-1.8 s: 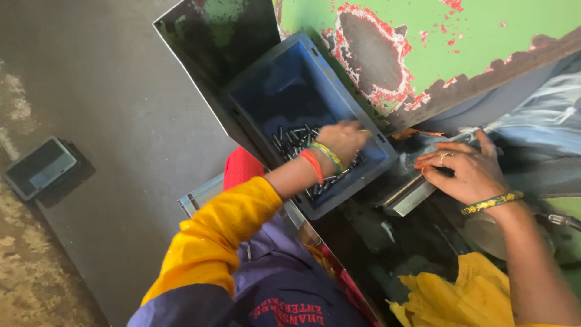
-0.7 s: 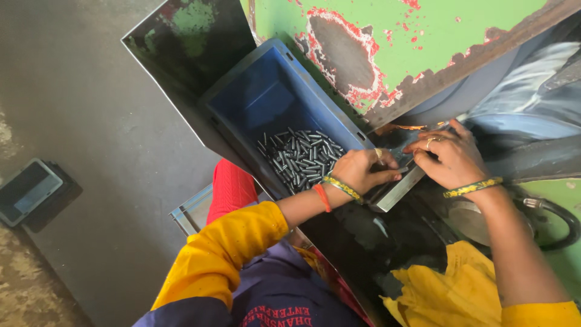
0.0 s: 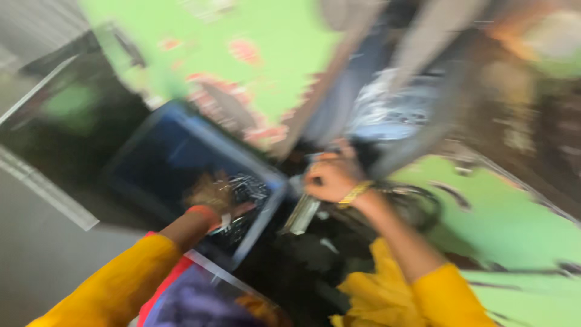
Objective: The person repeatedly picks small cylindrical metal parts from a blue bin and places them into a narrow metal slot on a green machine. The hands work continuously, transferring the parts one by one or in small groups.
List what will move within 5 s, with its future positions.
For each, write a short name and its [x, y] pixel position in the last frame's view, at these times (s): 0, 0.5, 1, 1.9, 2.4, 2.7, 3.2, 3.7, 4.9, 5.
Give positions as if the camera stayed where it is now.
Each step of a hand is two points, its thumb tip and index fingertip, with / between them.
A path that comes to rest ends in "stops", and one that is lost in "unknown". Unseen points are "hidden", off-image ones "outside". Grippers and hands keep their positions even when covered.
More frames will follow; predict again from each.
handful of steel pins: hidden hidden hidden [217, 180] [282, 197] [285, 192] [290, 192] [243, 196] [300, 192] [300, 189]
left hand: [253, 208]/[218, 172] [222, 196]/[204, 182] [230, 174]/[230, 178] [216, 169]/[226, 168] [280, 188]/[292, 186] [304, 197]/[303, 192] [293, 175]/[301, 178] [242, 183]/[250, 180] [311, 192]/[308, 187] [310, 186]/[310, 188]
right hand: [310, 190]/[313, 186] [297, 186]/[303, 182] [305, 185]/[309, 182] [317, 183]/[320, 179] [317, 179]/[318, 175] [317, 178]/[318, 173] [313, 192]/[312, 183] [320, 182]/[317, 178] [319, 173]/[316, 169] [317, 173]/[313, 170]

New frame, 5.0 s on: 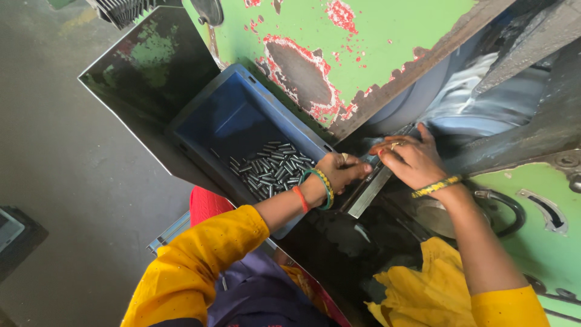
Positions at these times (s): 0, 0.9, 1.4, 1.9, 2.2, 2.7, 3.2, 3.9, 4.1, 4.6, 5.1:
handful of steel pins: [356, 171] [338, 178] [355, 173] [343, 173] [336, 171] [356, 176] [346, 182] [337, 159] [341, 160] [356, 179] hidden
left hand: [369, 170]/[366, 172] [337, 171]/[350, 164] [365, 179]/[365, 173] [340, 163]/[351, 161] [333, 163]/[343, 161] [360, 180]/[363, 175] [352, 184]/[357, 177] [335, 164]/[345, 146] [332, 160]/[342, 152] [359, 186]/[358, 170] [338, 136]/[337, 134]
right hand: [380, 158]/[373, 154] [380, 162]/[377, 159] [377, 159]/[375, 155] [375, 169]/[371, 161] [379, 165]/[375, 160] [378, 158]/[374, 154] [374, 158]/[373, 151] [367, 179]/[369, 169] [370, 176]/[372, 165] [376, 165]/[375, 161] [376, 171]/[377, 160]

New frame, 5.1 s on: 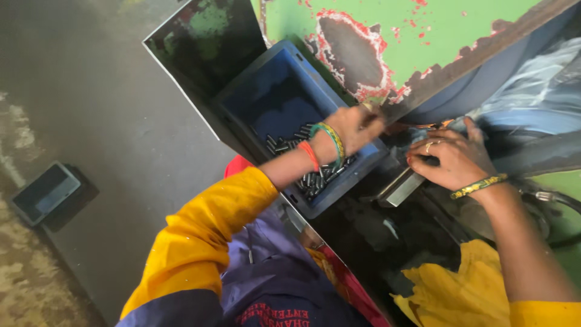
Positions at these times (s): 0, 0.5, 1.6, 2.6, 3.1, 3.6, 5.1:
handful of steel pins: hidden hidden [331, 144] [339, 148] [389, 168] [387, 164] [391, 167]
left hand: [376, 124]/[374, 123] [335, 168]/[305, 137] [337, 132]/[341, 136] [339, 134]/[350, 132] [398, 165]/[397, 162] [396, 151]/[404, 157] [399, 169]/[396, 165]
right hand: [410, 165]/[413, 155] [413, 163]/[415, 154] [413, 162]/[414, 156] [416, 160]/[417, 155] [419, 155]/[417, 150] [408, 168]/[411, 157] [414, 165]/[413, 155]

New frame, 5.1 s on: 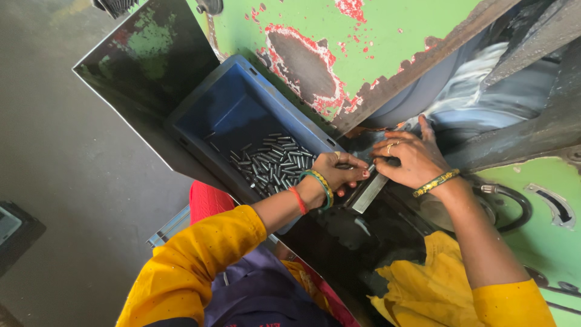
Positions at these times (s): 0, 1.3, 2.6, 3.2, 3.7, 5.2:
handful of steel pins: [358, 173] [351, 170] [343, 157] [364, 164] hidden hidden
left hand: [365, 174]/[363, 169] [357, 164]/[363, 170] [341, 162]/[352, 143] [364, 161]/[368, 156] [309, 170]/[279, 147] [305, 136]/[308, 146]

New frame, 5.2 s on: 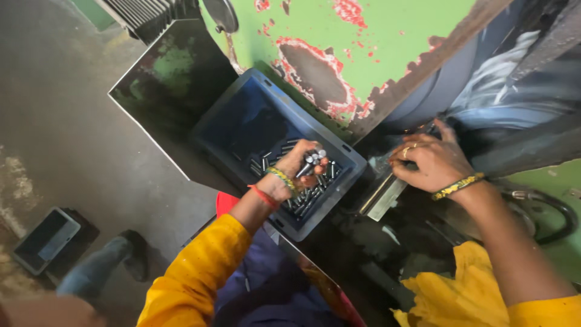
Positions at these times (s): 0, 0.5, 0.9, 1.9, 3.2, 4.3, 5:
handful of steel pins: [311, 162] [372, 167] [374, 166] [363, 174] [371, 175] [371, 175] [357, 174]
left hand: [315, 143]/[319, 153] [390, 172]/[383, 173] [376, 152]/[388, 158] [370, 158]/[382, 165] [383, 159]/[390, 162] [380, 180]/[383, 176] [360, 173]/[367, 159]

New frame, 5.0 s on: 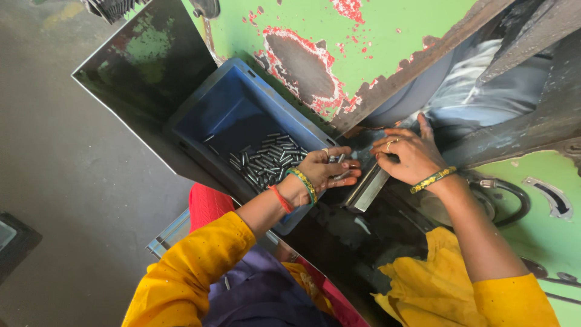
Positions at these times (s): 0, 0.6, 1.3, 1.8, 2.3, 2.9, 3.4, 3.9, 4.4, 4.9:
handful of steel pins: [341, 166] [345, 163] [357, 165] [349, 166] [361, 162] [360, 169] [359, 162] [356, 167] hidden hidden
left hand: [345, 165]/[350, 152] [362, 168]/[355, 153] [360, 158]/[370, 158] [348, 160]/[353, 155] [364, 159]/[367, 161] [358, 173]/[364, 160] [355, 166]/[365, 155] [354, 179]/[356, 158] [370, 162]/[381, 152] [307, 162]/[279, 132]

